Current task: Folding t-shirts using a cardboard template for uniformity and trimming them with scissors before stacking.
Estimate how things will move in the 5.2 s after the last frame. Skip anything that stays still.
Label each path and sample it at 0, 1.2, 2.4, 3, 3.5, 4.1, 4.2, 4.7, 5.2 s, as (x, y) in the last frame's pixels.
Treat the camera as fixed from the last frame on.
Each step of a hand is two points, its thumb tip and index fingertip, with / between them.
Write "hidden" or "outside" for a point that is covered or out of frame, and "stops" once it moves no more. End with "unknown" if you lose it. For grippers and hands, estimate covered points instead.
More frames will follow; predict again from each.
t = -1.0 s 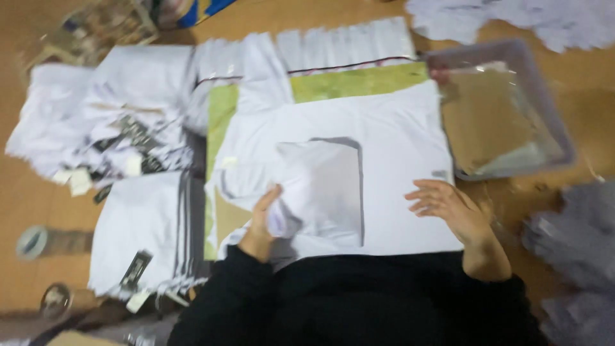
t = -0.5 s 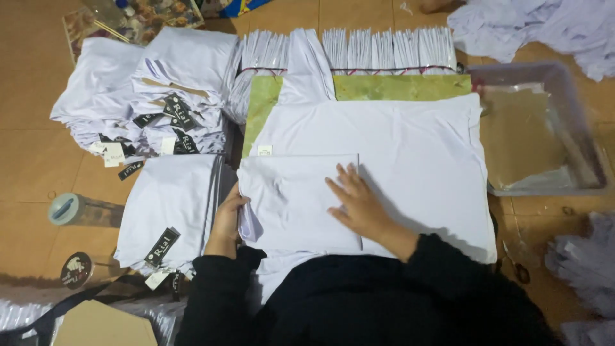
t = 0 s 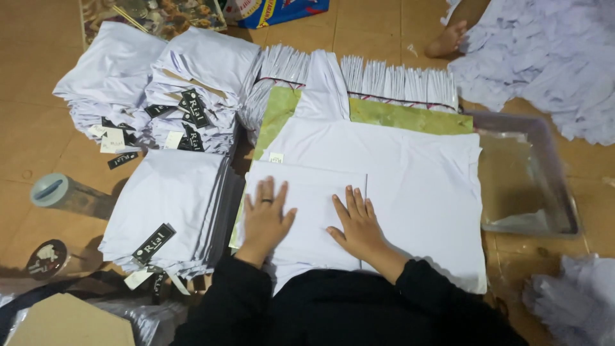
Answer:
folded white t-shirt with black tag: (306, 216) (305, 214) (342, 215) (175, 173) (166, 184) stops
spread-out white t-shirt: (384, 192) (384, 192) (384, 192) (384, 192) (384, 192) (350, 197) (356, 198) (356, 197) (353, 185)
left hand: (299, 211)/(291, 184) (289, 214)/(282, 185) (284, 208)/(285, 198) (147, 216)/(142, 212) (132, 226)/(82, 254) (288, 189)/(269, 167) (283, 178)/(267, 158) (295, 115)/(286, 115) (294, 103)/(282, 96)
right hand: (328, 228)/(334, 197) (342, 224)/(346, 207) (394, 230)/(388, 213) (393, 217)/(374, 204) (427, 208)/(424, 199) (459, 212)/(473, 198) (475, 198)/(483, 192) (478, 132)/(481, 133) (484, 126)/(483, 134)

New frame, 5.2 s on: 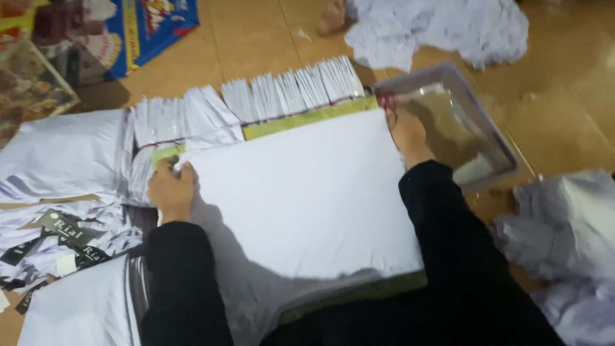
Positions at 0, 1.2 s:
left hand: (184, 164)/(168, 162) (217, 285)/(196, 265)
right hand: (389, 108)/(393, 114) (443, 206)/(438, 205)

